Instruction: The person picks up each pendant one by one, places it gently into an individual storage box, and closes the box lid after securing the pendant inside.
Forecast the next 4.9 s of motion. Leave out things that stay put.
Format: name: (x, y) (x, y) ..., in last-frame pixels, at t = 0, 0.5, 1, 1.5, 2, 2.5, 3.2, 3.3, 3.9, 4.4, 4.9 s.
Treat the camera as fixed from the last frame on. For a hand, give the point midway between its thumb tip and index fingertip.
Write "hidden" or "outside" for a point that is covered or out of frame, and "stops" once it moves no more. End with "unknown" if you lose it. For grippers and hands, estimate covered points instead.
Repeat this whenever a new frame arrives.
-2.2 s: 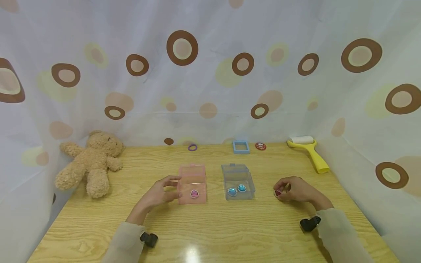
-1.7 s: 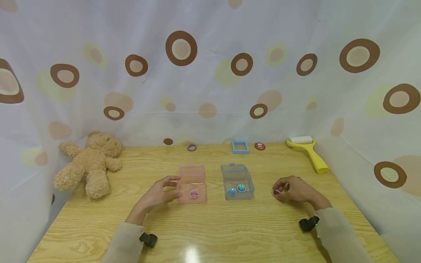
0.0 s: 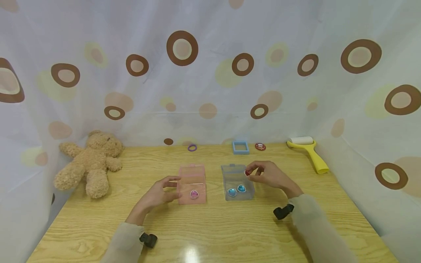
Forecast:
pink heart-shaped pendant: (248, 172) (230, 172) (215, 174) (202, 178) (196, 184) (194, 187) stops
right hand: (250, 173) (234, 173) (219, 174) (206, 179) (201, 185) (198, 188) (199, 188) (199, 187) (202, 178) (205, 170) (208, 168)

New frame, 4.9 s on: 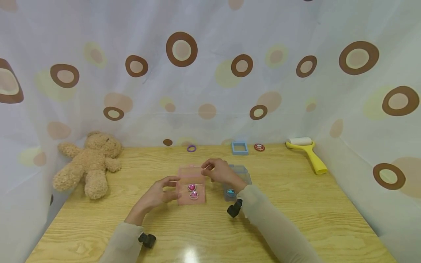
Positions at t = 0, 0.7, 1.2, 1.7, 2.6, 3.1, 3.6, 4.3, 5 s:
right hand: (207, 169) (207, 169) (208, 164) (208, 162) (210, 159) (209, 167) (206, 176) (206, 182) (206, 183)

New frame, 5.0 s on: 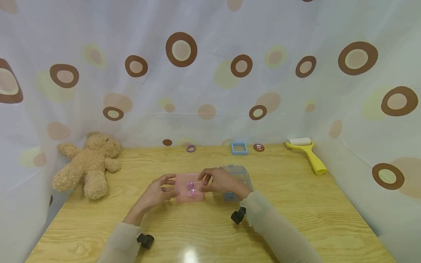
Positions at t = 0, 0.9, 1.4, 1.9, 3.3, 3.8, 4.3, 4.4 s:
left hand: (183, 181) (181, 173) (194, 171) (212, 173) (232, 183) stops
right hand: (205, 183) (218, 169) (231, 162) (242, 160) (248, 167) (249, 165) (251, 158) (252, 158)

